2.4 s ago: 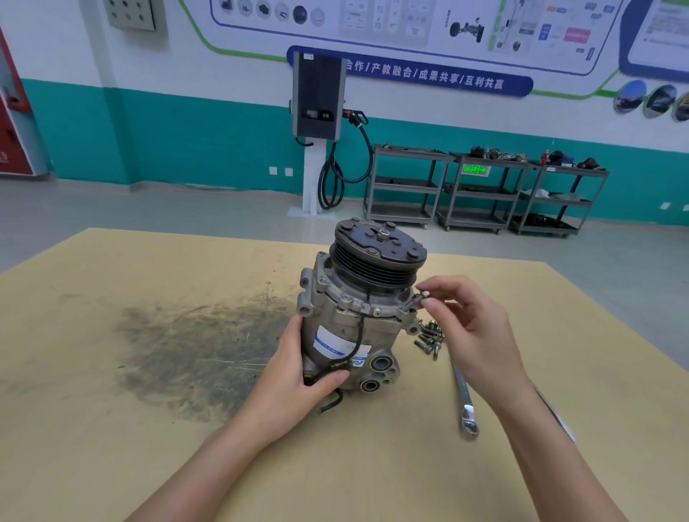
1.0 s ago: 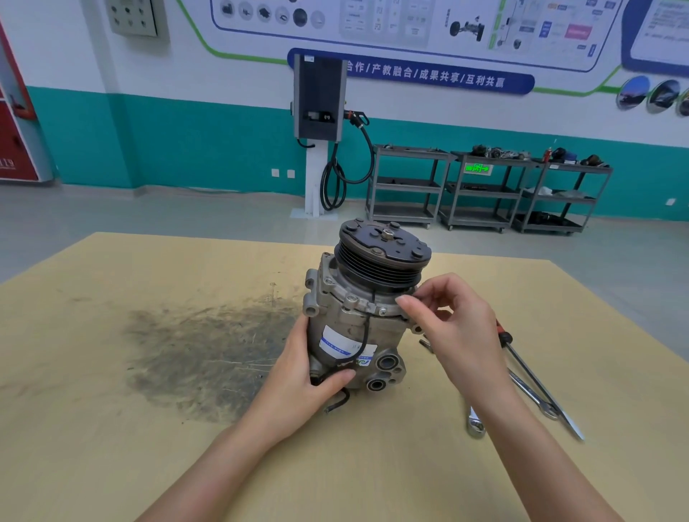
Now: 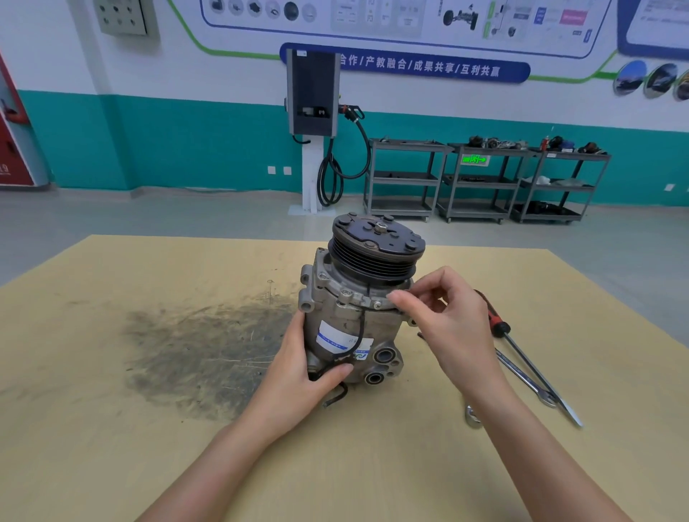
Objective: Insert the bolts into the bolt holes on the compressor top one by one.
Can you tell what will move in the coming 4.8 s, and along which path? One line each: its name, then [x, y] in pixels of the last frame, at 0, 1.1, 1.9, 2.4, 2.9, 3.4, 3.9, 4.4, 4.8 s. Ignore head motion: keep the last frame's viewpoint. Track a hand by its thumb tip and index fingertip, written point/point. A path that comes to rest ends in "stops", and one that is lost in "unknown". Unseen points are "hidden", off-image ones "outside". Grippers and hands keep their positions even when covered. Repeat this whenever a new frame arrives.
right hand: [391, 289]/[407, 295] [405, 294]/[398, 290] [400, 289]/[404, 293] [404, 291]/[401, 290] [407, 288]/[397, 290] [406, 294]/[397, 291] [404, 294]/[398, 296] stops

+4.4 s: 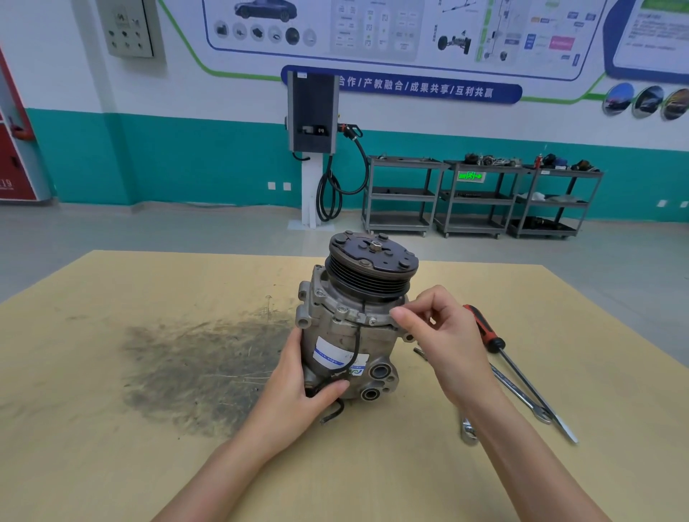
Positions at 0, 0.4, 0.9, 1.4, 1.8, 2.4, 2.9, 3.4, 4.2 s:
short metal bolt: hidden hidden hidden hidden [396, 315] hidden hidden [412, 307] [412, 307]
short metal bolt: [419, 352] [419, 352] [419, 352] [419, 352] [419, 352] [419, 352] [419, 352] [422, 354] [447, 290]
right hand: [391, 309]/[400, 316] [394, 312]/[397, 316] [391, 309]/[400, 319] [390, 311]/[402, 318] [399, 312]/[393, 314] [389, 312]/[392, 317] [388, 312]/[393, 317] [423, 352]/[429, 349] [449, 296]/[452, 289]

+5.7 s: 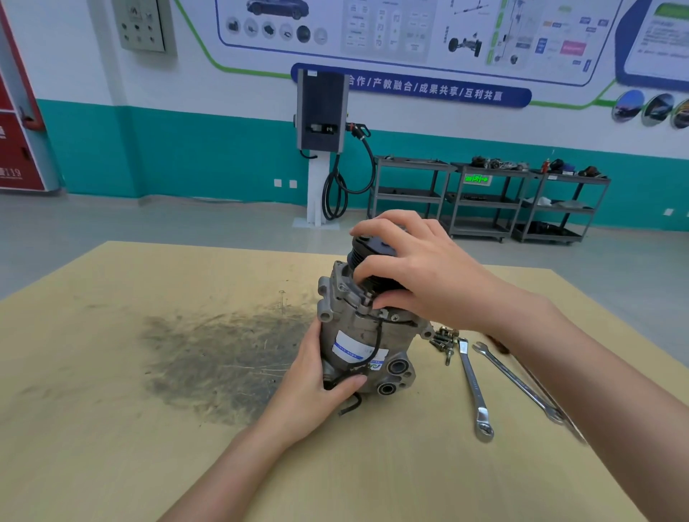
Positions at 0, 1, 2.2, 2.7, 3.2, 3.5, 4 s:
right hand: [375, 302]/[362, 278] [373, 293]/[366, 284] [361, 299]/[358, 287] [364, 299]/[369, 289] [358, 296]/[370, 290] stops

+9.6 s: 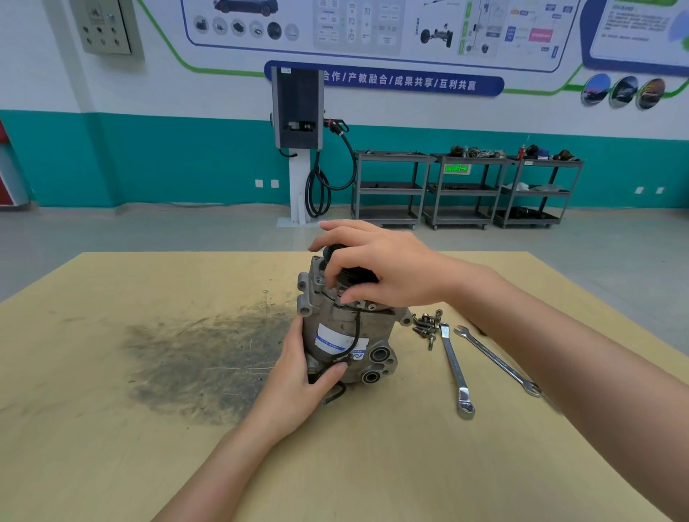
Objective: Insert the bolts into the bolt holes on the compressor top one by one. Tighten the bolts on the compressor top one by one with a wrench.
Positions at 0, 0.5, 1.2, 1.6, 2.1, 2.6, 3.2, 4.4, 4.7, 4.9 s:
offset ring wrench: [455, 368] [455, 368] [455, 368] [455, 368] [455, 368] [455, 368] [456, 360] [469, 346] stops
open-end wrench: [496, 361] [496, 361] [496, 361] [496, 361] [496, 361] [496, 361] [496, 361] [485, 347] [488, 345] [491, 316]
right hand: [336, 294]/[332, 286] [339, 297]/[330, 294] [330, 296]/[333, 294] [332, 297]/[334, 291] [379, 242]/[398, 244] [471, 299]/[469, 302] [455, 357]/[468, 372] [501, 346]/[503, 350] [493, 352]/[499, 355] [484, 314]/[484, 324]

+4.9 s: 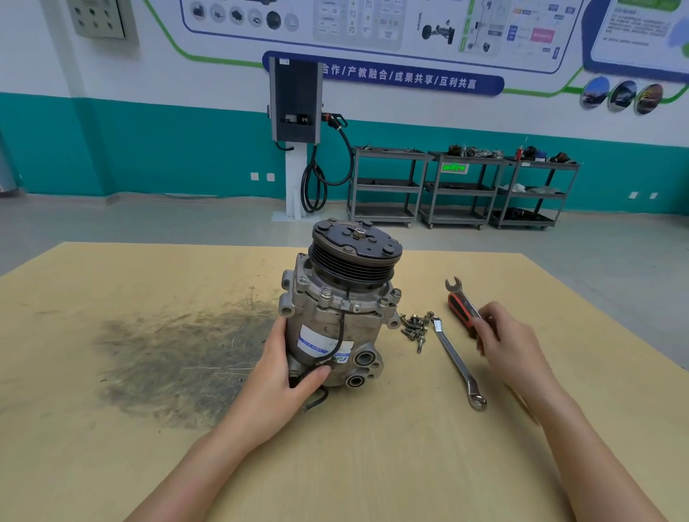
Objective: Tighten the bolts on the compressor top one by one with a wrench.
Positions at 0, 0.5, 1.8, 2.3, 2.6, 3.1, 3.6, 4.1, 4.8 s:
open-end wrench: [481, 321] [466, 292] [466, 311] [479, 297] [455, 284] [421, 270] [460, 306] [483, 298] [421, 273]
left hand: [325, 364]/[290, 307] [325, 363]/[292, 306] [331, 366]/[292, 305] [331, 366]/[300, 310] [331, 366]/[302, 311] [331, 365]/[302, 312] [332, 365]/[304, 312] [334, 366]/[299, 307] [332, 365]/[298, 310]
right hand: [475, 317]/[474, 327] [465, 284]/[462, 292] [457, 297]/[449, 306] [485, 281]/[459, 292] [461, 273]/[447, 282] [426, 255]/[420, 269] [459, 290]/[442, 302] [470, 278]/[456, 289] [424, 261]/[423, 271]

